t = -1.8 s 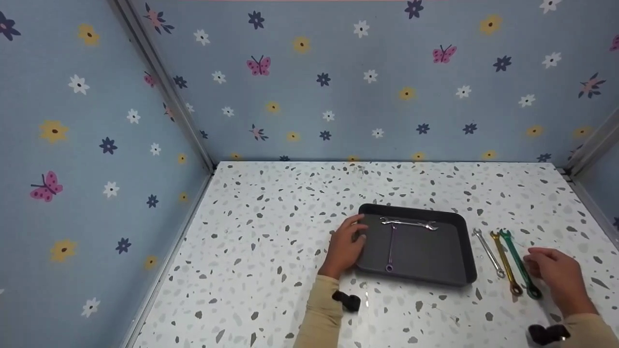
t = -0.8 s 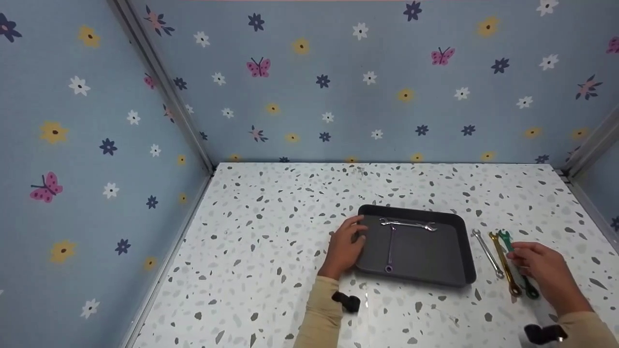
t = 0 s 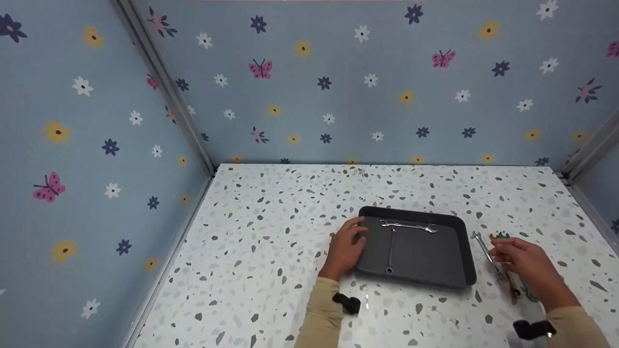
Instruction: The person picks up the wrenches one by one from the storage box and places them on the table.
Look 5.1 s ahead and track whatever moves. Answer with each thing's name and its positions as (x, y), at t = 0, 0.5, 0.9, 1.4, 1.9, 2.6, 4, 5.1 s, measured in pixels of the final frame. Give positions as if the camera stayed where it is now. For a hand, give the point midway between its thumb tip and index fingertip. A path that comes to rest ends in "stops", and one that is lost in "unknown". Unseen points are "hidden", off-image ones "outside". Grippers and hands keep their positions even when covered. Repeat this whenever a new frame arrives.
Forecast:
right hand: (484, 237) (475, 236) (468, 234) (461, 230) (457, 229) (444, 224) (410, 218) (393, 227)

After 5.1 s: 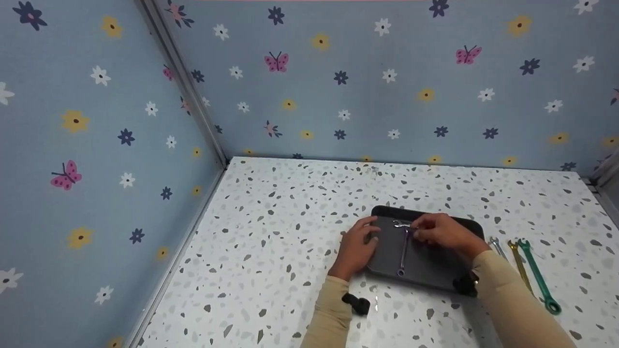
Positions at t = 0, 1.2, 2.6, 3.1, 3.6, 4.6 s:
purple combination wrench: (404, 251) (398, 253) (392, 253) (389, 253) (393, 250) (401, 242)
right hand: (406, 229) (392, 232) (382, 236) (379, 236) (381, 238) (389, 231)

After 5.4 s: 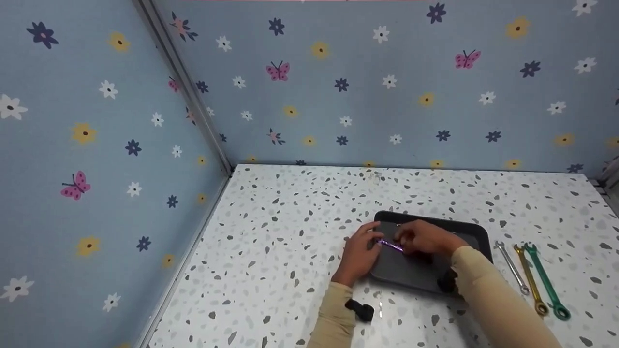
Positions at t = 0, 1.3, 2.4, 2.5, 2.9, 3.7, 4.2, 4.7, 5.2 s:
purple combination wrench: (402, 250) (404, 248) (405, 247) (405, 247) (406, 245) (411, 239) (415, 235) (426, 234) (443, 233)
right hand: (393, 240) (397, 242) (398, 242) (397, 241) (397, 239) (400, 232) (405, 231) (414, 226) (430, 222)

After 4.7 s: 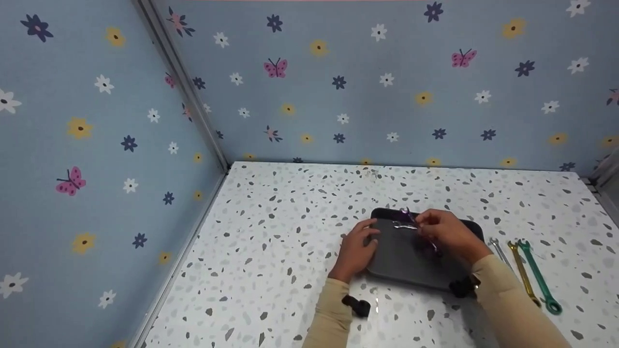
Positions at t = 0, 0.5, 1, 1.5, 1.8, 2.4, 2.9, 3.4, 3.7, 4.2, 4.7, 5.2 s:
purple combination wrench: (422, 231) (438, 229) (452, 229) (466, 232) (477, 236) (496, 241) (503, 251) (505, 261) (506, 264) (506, 267) stops
right hand: (410, 223) (426, 219) (439, 218) (452, 219) (463, 222) (484, 228) (491, 236) (490, 244) (491, 248) stops

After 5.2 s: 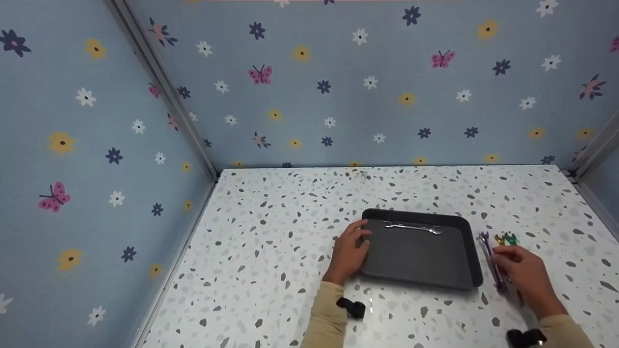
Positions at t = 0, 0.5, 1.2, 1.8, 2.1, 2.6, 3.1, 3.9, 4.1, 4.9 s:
right hand: (482, 246) (478, 249) (480, 249) (481, 248) (482, 247) (485, 243) (483, 233) (450, 210) (445, 206) (423, 208)

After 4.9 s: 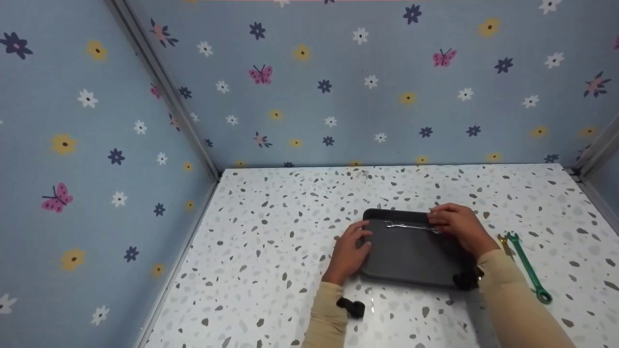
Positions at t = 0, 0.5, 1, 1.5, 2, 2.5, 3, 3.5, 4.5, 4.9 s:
right hand: (424, 207) (416, 209) (411, 209) (409, 216) (410, 218) (409, 221) (409, 225) stops

